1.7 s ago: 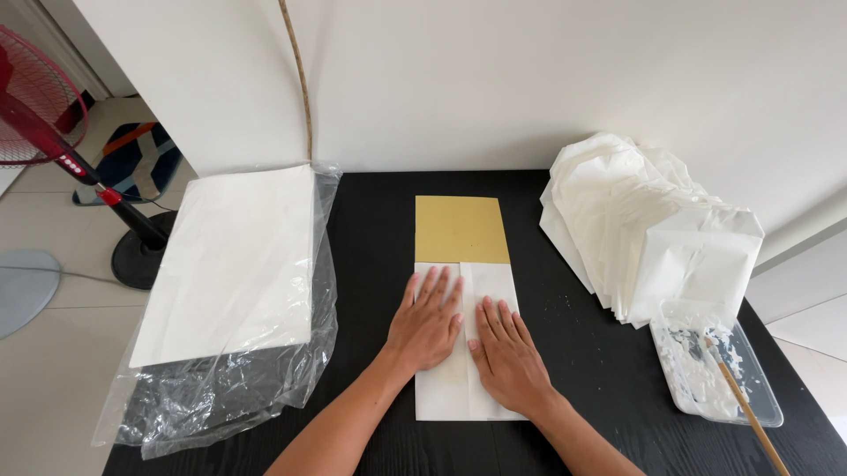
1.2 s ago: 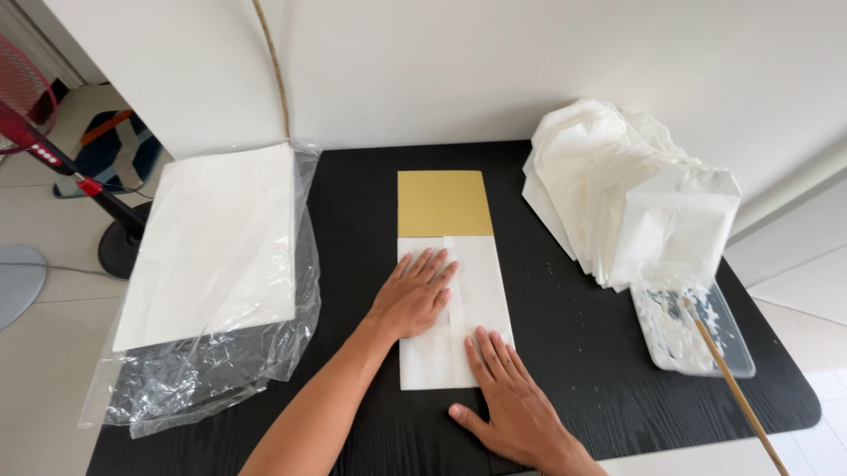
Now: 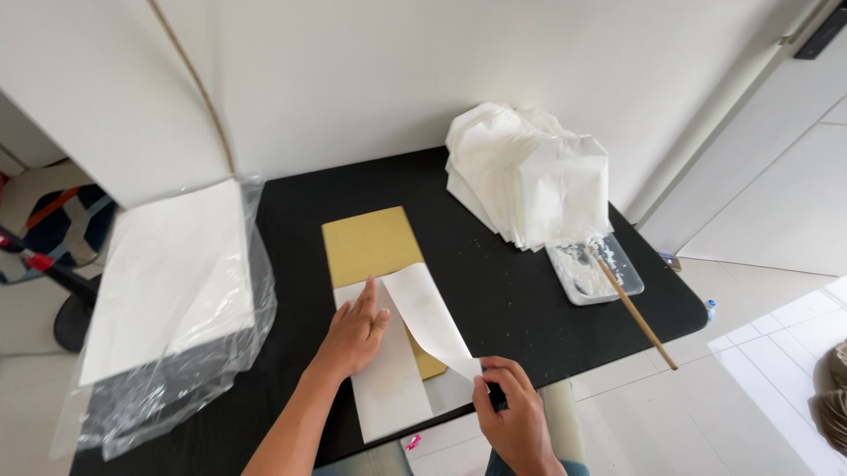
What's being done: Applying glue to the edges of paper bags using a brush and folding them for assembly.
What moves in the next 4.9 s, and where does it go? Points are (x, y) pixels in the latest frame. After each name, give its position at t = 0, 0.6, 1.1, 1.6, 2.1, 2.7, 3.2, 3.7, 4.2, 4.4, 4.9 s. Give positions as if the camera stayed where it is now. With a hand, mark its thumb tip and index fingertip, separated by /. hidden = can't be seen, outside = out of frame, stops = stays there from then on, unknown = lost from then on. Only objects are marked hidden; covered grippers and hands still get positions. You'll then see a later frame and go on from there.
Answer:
wooden glue brush: (634, 311) (627, 322) (682, 320) (674, 311) (602, 308) (560, 302) (553, 302) (547, 294) (544, 291) (552, 299) (551, 298)
folded white paper sheet: (404, 354) (437, 322) (438, 314) (435, 316) (431, 326) stops
left hand: (387, 311)/(374, 280) (459, 260)/(448, 228) (454, 250)/(457, 240) (450, 251)/(455, 243) stops
right hand: (479, 382)/(481, 382) (636, 333)/(657, 316) (703, 300)/(694, 303) (685, 292)/(677, 294) (635, 294)/(625, 293) (580, 288)/(572, 289) (568, 286)/(561, 289) (557, 280)/(552, 281) (552, 275)/(548, 276) (562, 280)/(557, 283) (563, 279)/(558, 281)

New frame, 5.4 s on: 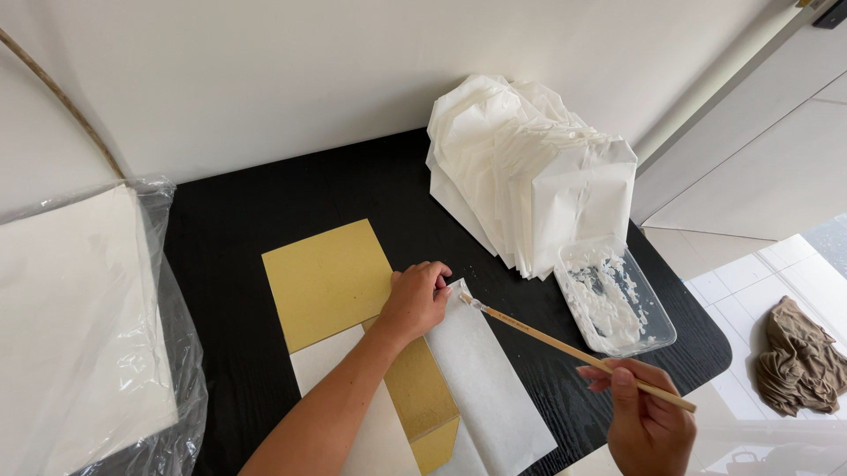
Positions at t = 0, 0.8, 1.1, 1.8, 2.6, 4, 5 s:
wooden glue brush: (577, 353) (570, 341) (592, 370) (577, 383) (601, 461) (555, 362) outside
right hand: (621, 366)/(608, 363) (613, 357)/(600, 353) (634, 379)/(619, 376) (618, 400)/(604, 394) outside (590, 398)/(574, 373) outside

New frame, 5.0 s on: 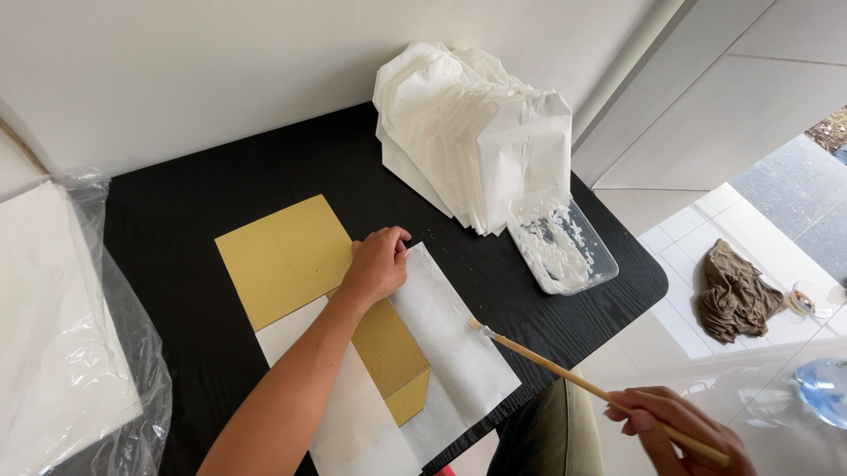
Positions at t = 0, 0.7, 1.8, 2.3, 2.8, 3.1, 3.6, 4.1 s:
wooden glue brush: (596, 390) (616, 395) (635, 415) (682, 462) (639, 441) (722, 397) (676, 292) (691, 315)
folded white paper sheet: (393, 357) (393, 359) (392, 359) (391, 359) (391, 361) (388, 361) (404, 339) (401, 347)
right hand: (633, 408)/(610, 395) (661, 402)/(630, 402) (703, 419)/(671, 419) (755, 462)/(716, 472) (700, 467)/(674, 459) (809, 442)/(780, 432) (710, 311)/(694, 305) (748, 340)/(729, 332)

